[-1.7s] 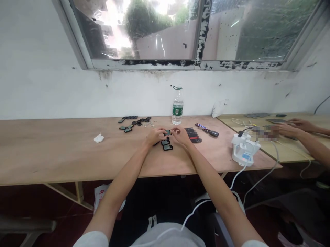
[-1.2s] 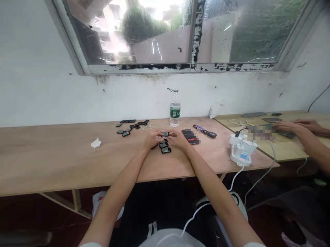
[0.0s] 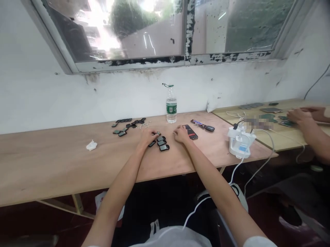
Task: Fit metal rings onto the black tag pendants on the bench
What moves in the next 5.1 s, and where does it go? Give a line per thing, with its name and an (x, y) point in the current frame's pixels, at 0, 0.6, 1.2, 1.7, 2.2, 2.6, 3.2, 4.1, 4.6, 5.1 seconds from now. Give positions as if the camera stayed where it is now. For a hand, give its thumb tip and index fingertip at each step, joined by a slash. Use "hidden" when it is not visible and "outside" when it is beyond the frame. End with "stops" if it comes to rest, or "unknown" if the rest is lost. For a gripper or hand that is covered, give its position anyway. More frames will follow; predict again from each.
black tag pendant: (157, 134) (151, 136) (144, 138) stops
black tag pendant: (160, 139) (160, 139) (164, 138) (164, 137) (164, 135) (165, 134) (164, 133) (163, 136) stops
left hand: (158, 134)/(157, 135) (161, 138)/(162, 140) (163, 138)/(164, 139) (163, 139)/(164, 139) (163, 138)/(165, 138) (164, 137)/(167, 136) (163, 135)/(165, 135) (165, 144)/(164, 143) (166, 144)/(165, 143) (165, 144)/(167, 142)
right hand: (176, 134)/(174, 133) (174, 135)/(169, 136) (175, 137)/(170, 137) (174, 139)/(171, 137) (171, 132)/(170, 131) (168, 132)/(167, 132) (166, 135)/(164, 132) (177, 135)/(174, 131) (176, 137)/(171, 135) (176, 137)/(172, 136)

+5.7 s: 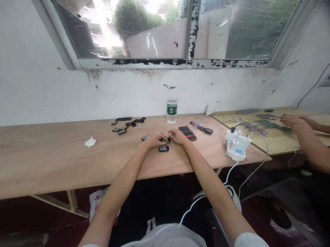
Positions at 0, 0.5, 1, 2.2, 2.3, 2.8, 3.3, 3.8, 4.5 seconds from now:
left hand: (165, 143)/(167, 142) (162, 138)/(165, 137) (164, 137)/(167, 136) (164, 138)/(164, 137) (164, 140)/(165, 139) (162, 141)/(161, 140) (154, 143)/(152, 144) stops
right hand: (170, 135)/(167, 134) (167, 132)/(166, 131) (167, 131)/(168, 131) (166, 138)/(164, 134) (167, 138)/(164, 134) (177, 130)/(173, 128) (177, 136)/(175, 134) (175, 139)/(172, 137) (166, 136)/(165, 135)

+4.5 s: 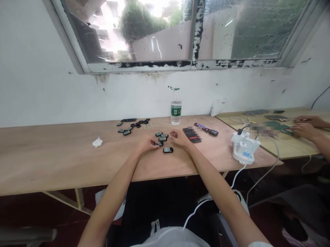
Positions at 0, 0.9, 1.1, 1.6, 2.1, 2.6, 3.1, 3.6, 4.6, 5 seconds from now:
black tag pendant: (168, 150) (168, 150) (168, 150) (168, 150) (168, 150) (170, 135) (168, 135) (168, 135) (165, 148) (165, 148)
black tag pendant: (159, 143) (161, 139) (161, 139) (154, 140) (148, 139) stops
left hand: (159, 146)/(159, 145) (161, 142)/(161, 141) (161, 141)/(160, 140) (154, 143)/(153, 142) (167, 153)/(168, 151) (168, 139)/(169, 138) (167, 138)/(168, 137) (166, 137)/(166, 137) (165, 138)/(163, 133) (167, 141)/(166, 135)
right hand: (170, 137)/(169, 136) (164, 142)/(163, 138) (163, 141)/(161, 138) (180, 138)/(178, 136) (178, 140)/(176, 139) (173, 131)/(173, 130) (170, 130)/(172, 131) (169, 137)/(169, 134) (170, 137)/(169, 137) (172, 136)/(170, 136)

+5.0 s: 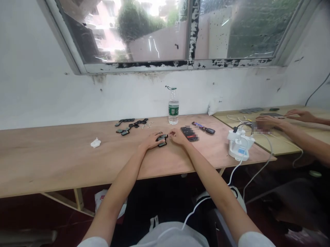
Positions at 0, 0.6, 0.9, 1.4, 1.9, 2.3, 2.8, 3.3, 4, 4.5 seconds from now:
black tag pendant: (159, 134) (159, 134) (159, 134) (159, 134) hidden hidden hidden hidden hidden (145, 134)
left hand: (165, 140)/(164, 134) (166, 142)/(165, 135) (168, 142)/(166, 135) (165, 141)/(165, 140) (165, 140)/(166, 133) (165, 139)/(163, 137) (164, 138)/(163, 137) (164, 139)/(162, 138) (164, 140)/(162, 138) (148, 135)/(146, 136)
right hand: (170, 135)/(168, 135) (170, 140)/(165, 139) (172, 140)/(168, 138) (172, 139)/(169, 136) (166, 137)/(165, 132) (165, 138)/(165, 133) (164, 138)/(166, 135) (165, 140)/(166, 136) (166, 136)/(167, 135) (177, 135)/(174, 135)

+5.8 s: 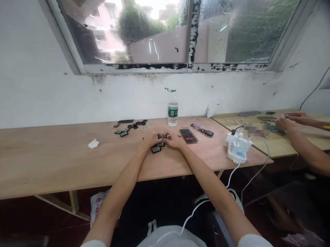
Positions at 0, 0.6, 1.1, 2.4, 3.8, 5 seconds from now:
black tag pendant: (162, 136) (163, 137) (163, 137) (150, 136) stops
left hand: (162, 139)/(162, 139) (162, 141)/(163, 140) (162, 140)/(163, 139) (154, 135)/(154, 136) (160, 145)/(162, 144) (152, 145)/(150, 144)
right hand: (162, 139)/(163, 136) (163, 140)/(166, 137) (163, 137)/(164, 136) (180, 131)/(177, 130) (165, 144)/(167, 142) (177, 130)/(174, 130)

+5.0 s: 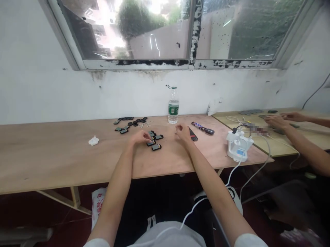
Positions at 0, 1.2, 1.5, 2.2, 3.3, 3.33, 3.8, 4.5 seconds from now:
black tag pendant: (151, 138) (147, 132) (163, 132) (164, 135) (149, 137) stops
left hand: (152, 143)/(150, 141) (149, 134)/(146, 132) (161, 134)/(161, 132) (164, 138)/(163, 135) (152, 140)/(149, 138) (152, 140)/(149, 139) (153, 138)/(149, 139) (151, 146)/(150, 143)
right hand: (178, 128)/(175, 128) (172, 132)/(170, 132) (165, 134)/(166, 131) (166, 138)/(168, 134) (174, 139)/(171, 137) (174, 138)/(171, 137) (174, 132)/(171, 132) (172, 132)/(169, 132)

